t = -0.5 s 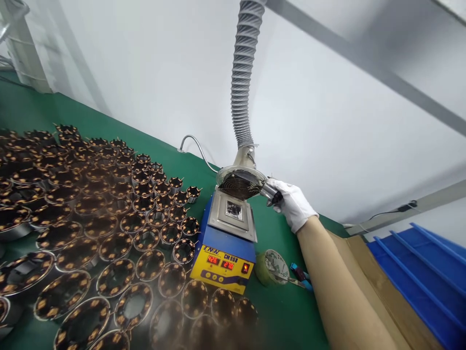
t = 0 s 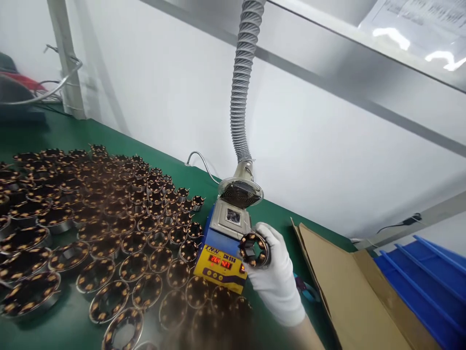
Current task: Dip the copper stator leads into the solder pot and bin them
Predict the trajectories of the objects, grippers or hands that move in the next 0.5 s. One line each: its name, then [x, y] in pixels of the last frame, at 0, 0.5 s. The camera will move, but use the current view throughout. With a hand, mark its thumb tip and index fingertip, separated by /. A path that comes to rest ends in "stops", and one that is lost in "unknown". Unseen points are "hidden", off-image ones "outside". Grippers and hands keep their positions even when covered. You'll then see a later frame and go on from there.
copper-wound ring stator: [254, 250] [258, 286]
right hand: [251, 255]/[259, 226] [252, 281]/[265, 256]

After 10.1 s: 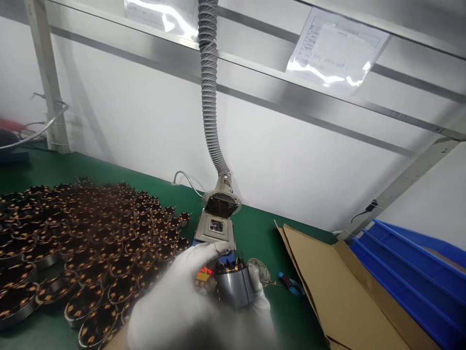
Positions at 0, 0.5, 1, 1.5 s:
copper-wound ring stator: [234, 281] [218, 288] [221, 291] [232, 288]
right hand: [253, 264]/[216, 264] [239, 274]/[210, 278] [213, 313]/[216, 264] [213, 301]/[239, 268]

